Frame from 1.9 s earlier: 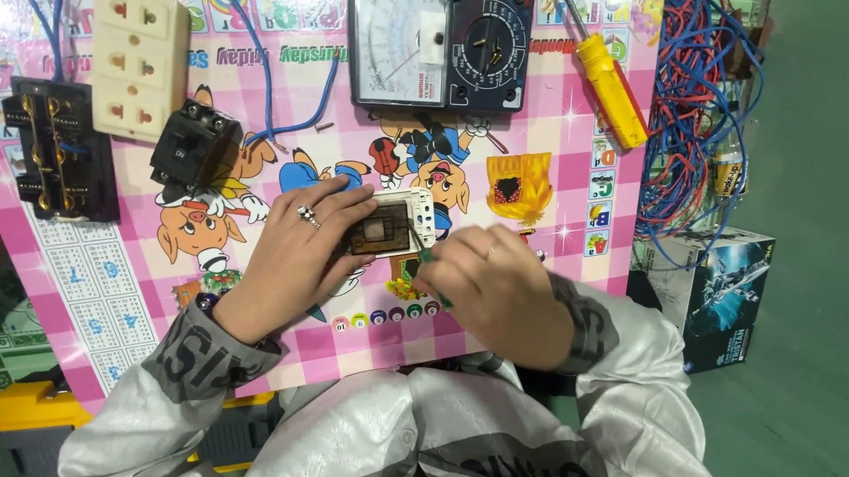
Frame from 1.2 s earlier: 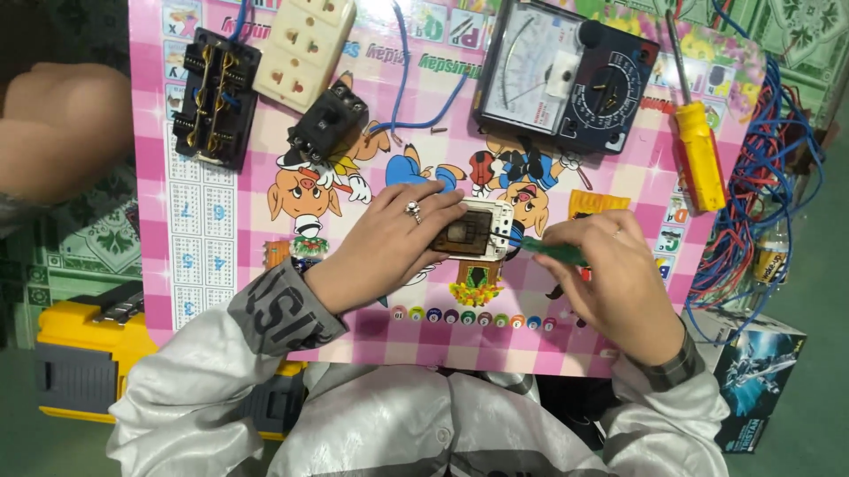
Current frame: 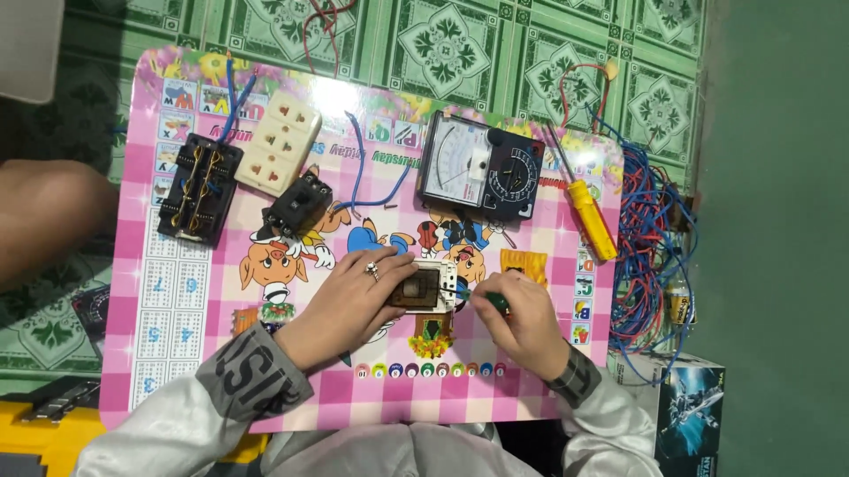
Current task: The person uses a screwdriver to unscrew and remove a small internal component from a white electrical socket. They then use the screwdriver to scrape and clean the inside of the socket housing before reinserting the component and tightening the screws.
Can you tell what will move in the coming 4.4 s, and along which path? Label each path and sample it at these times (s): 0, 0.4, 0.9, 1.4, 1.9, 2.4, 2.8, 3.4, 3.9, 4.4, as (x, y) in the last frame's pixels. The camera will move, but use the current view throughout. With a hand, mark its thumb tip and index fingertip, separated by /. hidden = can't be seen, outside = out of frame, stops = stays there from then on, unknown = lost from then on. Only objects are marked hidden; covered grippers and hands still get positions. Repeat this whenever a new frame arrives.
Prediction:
right hand: (474, 298)/(471, 295) (466, 303)/(471, 294) (484, 281)/(487, 283) (475, 285)/(483, 283) (470, 300)/(478, 300) (473, 303)/(488, 295) (470, 296)/(481, 290) (483, 296)/(494, 293) (479, 302)/(488, 298) (480, 308)/(490, 299)

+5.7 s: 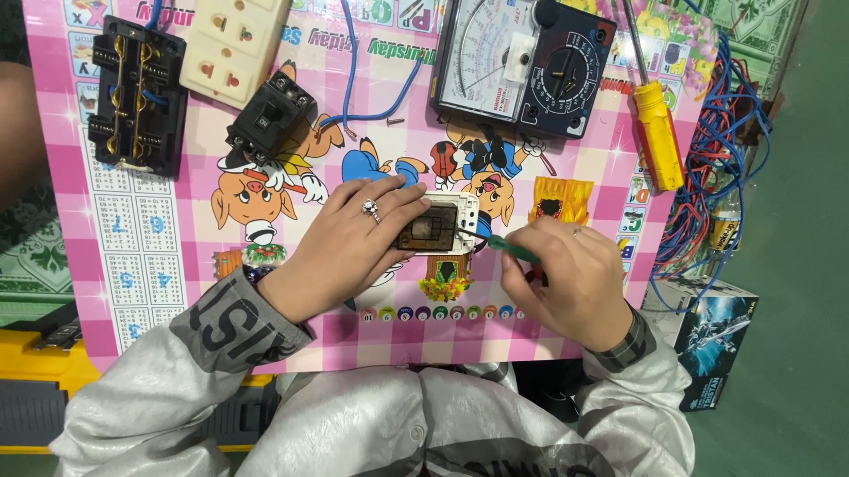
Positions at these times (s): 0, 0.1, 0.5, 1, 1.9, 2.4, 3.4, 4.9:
green-handled screwdriver: (505, 246) (505, 244) (551, 216) (514, 232) (497, 257) (523, 249) (543, 217) (537, 212)
right hand: (502, 255)/(510, 237) (492, 256)/(508, 234) (552, 211)/(574, 194) (513, 224)/(528, 224) (495, 261)/(501, 259) (503, 253)/(522, 246) (544, 208)/(545, 201) (539, 205)/(549, 200)

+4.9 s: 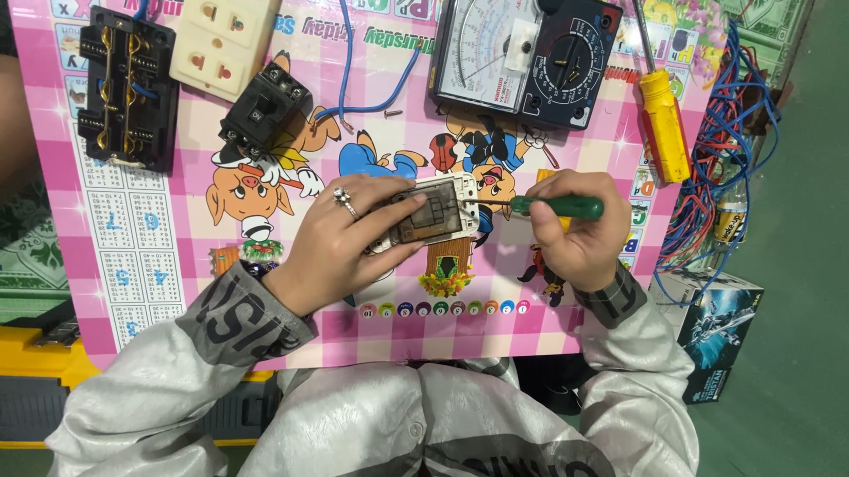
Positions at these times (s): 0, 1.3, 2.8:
green-handled screwdriver: (537, 205) (450, 239) (528, 188)
white socket base: (440, 211) (415, 217) (415, 217)
dark translucent socket cover: (423, 213) (381, 172) (378, 177)
left hand: (419, 237)/(422, 203) (350, 168)/(400, 174) (388, 211)/(374, 157)
right hand: (540, 198)/(550, 193) (431, 226)/(430, 218) (502, 168)/(501, 166)

